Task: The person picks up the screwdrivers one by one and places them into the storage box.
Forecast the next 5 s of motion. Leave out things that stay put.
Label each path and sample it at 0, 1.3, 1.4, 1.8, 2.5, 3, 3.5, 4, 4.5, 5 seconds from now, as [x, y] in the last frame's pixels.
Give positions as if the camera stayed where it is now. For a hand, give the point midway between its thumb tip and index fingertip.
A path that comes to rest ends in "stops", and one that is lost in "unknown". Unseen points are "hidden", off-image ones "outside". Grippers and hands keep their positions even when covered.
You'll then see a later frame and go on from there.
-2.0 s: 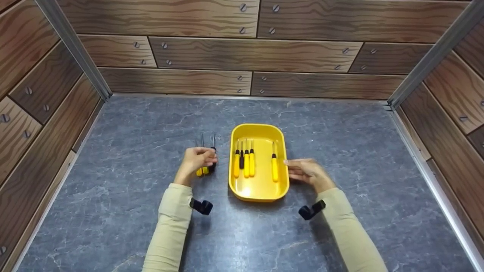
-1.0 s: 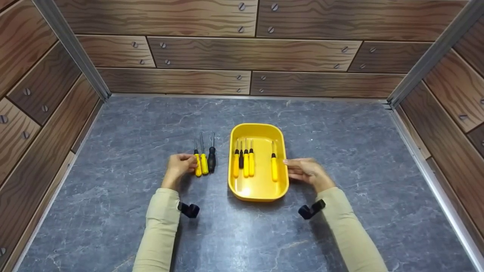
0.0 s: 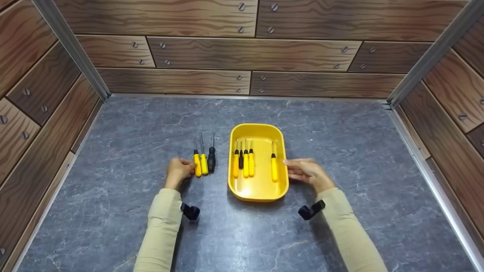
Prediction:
yellow screwdriver with black collar: [197, 160] [197, 160] [196, 160] [194, 159] [194, 156] [195, 154] [197, 152] [203, 151] [210, 149] [215, 148]
left hand: [203, 168] [205, 169] [205, 168] [204, 168] [203, 166] [203, 164] [206, 163] [212, 161] [218, 158] [222, 158]

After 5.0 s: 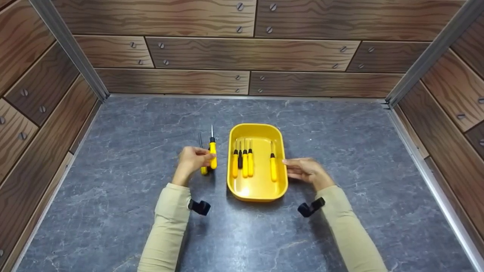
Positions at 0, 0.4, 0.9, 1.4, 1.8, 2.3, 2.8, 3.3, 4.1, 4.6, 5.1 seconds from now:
yellow screwdriver with black collar: [213, 148] [216, 148] [220, 147] [224, 146] [229, 143] [235, 142] [239, 141] [246, 140] [254, 147] [256, 152] [260, 156]
left hand: [221, 158] [224, 158] [228, 156] [233, 156] [237, 153] [242, 152] [246, 151] [253, 151] [261, 157] [263, 162] [265, 164]

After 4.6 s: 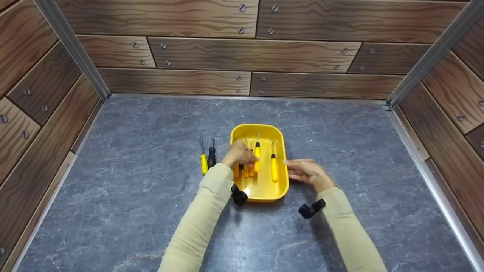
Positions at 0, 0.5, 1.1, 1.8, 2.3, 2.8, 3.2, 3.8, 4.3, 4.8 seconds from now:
yellow screwdriver with black collar: [257, 153] [261, 156] [264, 161] [264, 161] [266, 162] stops
left hand: [264, 163] [266, 164] [268, 167] [269, 168] stops

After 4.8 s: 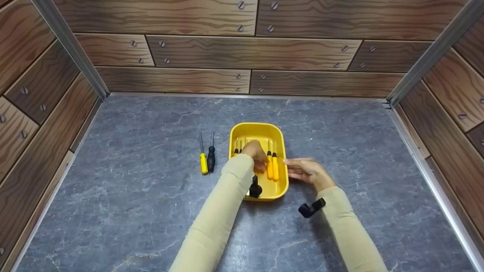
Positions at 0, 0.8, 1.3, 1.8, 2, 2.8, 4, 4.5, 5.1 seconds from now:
left hand: [272, 166] [272, 160] [271, 160] [267, 156] [265, 156] [254, 154] [229, 151] [222, 155] [211, 162]

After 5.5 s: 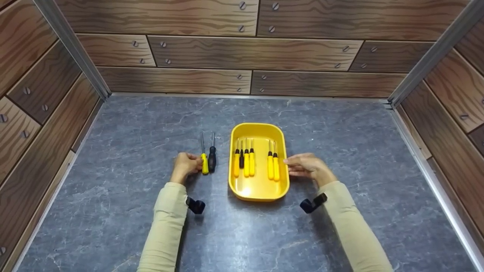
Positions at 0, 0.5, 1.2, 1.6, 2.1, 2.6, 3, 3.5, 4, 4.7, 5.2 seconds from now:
long screwdriver with all-yellow handle: [204, 156] [205, 156] [205, 156] [202, 154] [203, 151] [207, 149] [212, 149] [213, 148] [220, 146] [225, 146] [232, 145]
left hand: [210, 164] [212, 166] [212, 166] [210, 166] [211, 164] [214, 162] [216, 161] [218, 162] [224, 160] [228, 158] [235, 158]

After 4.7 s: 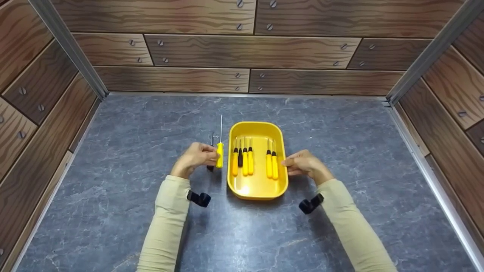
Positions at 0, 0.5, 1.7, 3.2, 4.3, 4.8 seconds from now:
long screwdriver with all-yellow handle: [221, 145] [228, 144] [246, 145] [261, 156] [265, 161] [264, 161]
left hand: [227, 157] [234, 157] [250, 159] [264, 165] [269, 170] [267, 172]

